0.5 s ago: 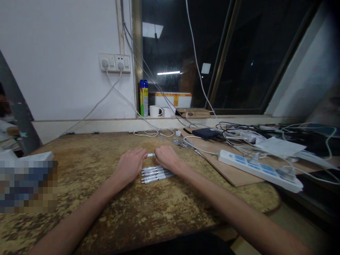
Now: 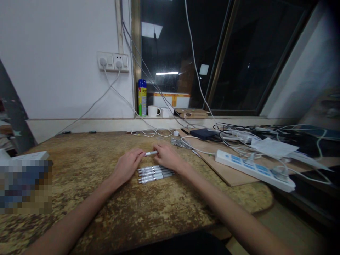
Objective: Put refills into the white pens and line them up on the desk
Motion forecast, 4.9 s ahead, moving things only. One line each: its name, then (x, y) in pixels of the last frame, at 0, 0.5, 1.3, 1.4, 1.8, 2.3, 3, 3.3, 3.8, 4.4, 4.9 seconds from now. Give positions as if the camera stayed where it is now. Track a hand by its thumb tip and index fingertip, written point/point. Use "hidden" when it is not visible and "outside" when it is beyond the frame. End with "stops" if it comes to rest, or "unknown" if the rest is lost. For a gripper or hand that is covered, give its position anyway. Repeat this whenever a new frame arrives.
white pen barrel: (146, 154) (145, 154) (145, 156) (146, 156) (146, 156) (143, 155) (142, 155) (142, 154) (138, 153) stops
gray pen grip section: (154, 152) (153, 153) (155, 155) (155, 155) (156, 154) (155, 153) (159, 150) (160, 149) (165, 145) (163, 149) (165, 147)
thin dark pen refill: hidden hidden hidden hidden hidden hidden (151, 152) (150, 152) (147, 151) (153, 148) (156, 144)
left hand: (145, 154)/(146, 157) (144, 155)/(146, 156) (144, 156)/(146, 159) (145, 156)/(146, 159) (145, 156)/(145, 162) (143, 153)/(141, 164) (142, 153)/(142, 162) (144, 155)/(150, 153) (141, 154)/(147, 152) (142, 154)/(147, 150) (140, 154)/(143, 151)
right hand: (157, 156)/(155, 153) (157, 152)/(157, 157) (151, 157)/(150, 155) (151, 155)/(151, 156) (151, 155)/(150, 155) (152, 157)/(151, 154) (155, 153)/(154, 150) (157, 151)/(155, 149) (164, 146)/(161, 146) (162, 144)/(161, 150) (164, 143)/(163, 148)

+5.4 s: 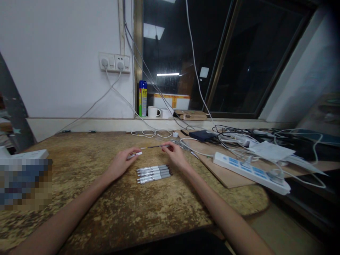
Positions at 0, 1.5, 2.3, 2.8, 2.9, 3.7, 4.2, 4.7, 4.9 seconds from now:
right hand: (162, 147)/(161, 146) (164, 144)/(162, 150) (165, 144)/(162, 151) (163, 144)/(162, 148) (163, 145)/(161, 147) (164, 143)/(162, 148) (167, 142)/(165, 151) (167, 142)/(166, 151) (162, 144)/(161, 150)

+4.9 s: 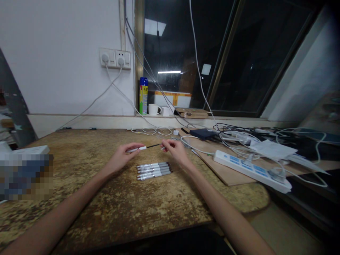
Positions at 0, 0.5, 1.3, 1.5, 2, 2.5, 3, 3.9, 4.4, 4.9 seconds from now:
white pen barrel: (139, 149) (141, 151) (138, 148) (138, 148) (140, 150) (142, 152) (143, 152) (143, 153) stops
gray pen grip section: (164, 147) (163, 146) (165, 143) (163, 143) (159, 145) (157, 149) (154, 151) (154, 152) (154, 152) (157, 153)
left hand: (141, 150)/(145, 147) (143, 152)/(146, 149) (141, 149)/(144, 148) (141, 149)/(144, 147) (142, 151)/(146, 149) (144, 152)/(147, 151) (145, 153)/(148, 151) (145, 154)/(148, 152) (146, 155)/(149, 152) (148, 155)/(150, 153)
right hand: (162, 141)/(161, 148) (157, 146)/(156, 149) (163, 144)/(161, 142) (163, 144)/(161, 142) (157, 148)/(157, 145) (154, 151)/(153, 149) (155, 148)/(152, 149) stops

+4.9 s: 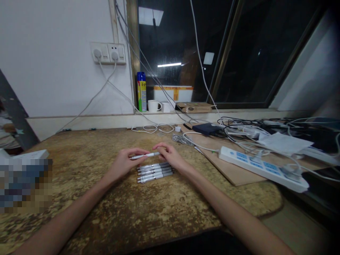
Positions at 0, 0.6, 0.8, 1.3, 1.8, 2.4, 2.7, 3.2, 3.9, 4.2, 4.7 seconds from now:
white pen barrel: (144, 156) (146, 143) (144, 140) (168, 138) (168, 138) (170, 136) stops
gray pen grip section: (157, 154) (139, 163) (136, 160) (159, 152) (158, 151) (160, 149) stops
left hand: (147, 157)/(149, 154) (145, 150)/(151, 149) (142, 148)/(149, 148) (139, 151)/(145, 153) (139, 151)/(144, 154) (140, 152)/(144, 155) (140, 153)/(144, 156) stops
right hand: (157, 148)/(153, 150) (150, 143)/(146, 143) (146, 134)/(146, 140) (174, 126)/(172, 132) (173, 127)/(171, 131) (177, 125)/(172, 127) stops

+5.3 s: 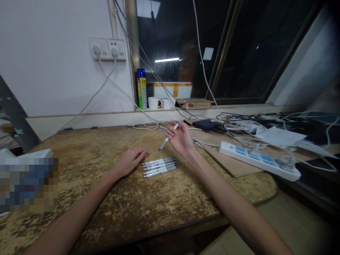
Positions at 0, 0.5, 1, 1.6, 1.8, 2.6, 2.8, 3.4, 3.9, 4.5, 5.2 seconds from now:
white pen barrel: (172, 132) (171, 133) (173, 132) (168, 129) (153, 139) (151, 158) (151, 159) (151, 161) (152, 160) (152, 160) (155, 160)
gray pen grip section: (163, 145) (162, 146) (165, 143) (165, 145) hidden hidden hidden (165, 159) stops
left hand: (147, 153)/(149, 158) (146, 154)/(149, 158) (145, 153)/(148, 157) (144, 150)/(148, 146) (145, 149)/(146, 142) (149, 159)/(149, 160) (149, 159)/(148, 160) (148, 160)/(149, 161) (141, 151)/(145, 152) (140, 153)/(142, 154) (144, 153)/(141, 149)
right hand: (177, 122)/(174, 123) (176, 123)/(174, 123) (178, 121)/(176, 123) (168, 127)/(168, 124) (156, 143)/(154, 138) (156, 158)/(155, 159) (156, 158)/(155, 158) (156, 156)/(154, 158) (164, 141)/(162, 143) (178, 146)/(174, 147) (170, 152)/(165, 147)

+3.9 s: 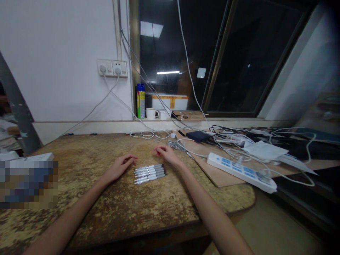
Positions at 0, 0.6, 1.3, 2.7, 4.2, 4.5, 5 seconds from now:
white pen barrel: (144, 167) (144, 167) (147, 168) (145, 157) stops
gray pen grip section: (158, 166) (158, 166) (158, 167) (157, 156) stops
bunch of white and gray pens: (149, 176) (149, 176) (152, 175) (150, 163) stops
left hand: (135, 158)/(139, 160) (134, 161)/(136, 161) (137, 161)/(136, 156) (136, 149)/(138, 148) (139, 155)/(143, 153) stops
right hand: (157, 150)/(155, 152) (170, 155)/(166, 156) (162, 161)/(158, 156) (165, 148)/(162, 145) (164, 151)/(161, 151) stops

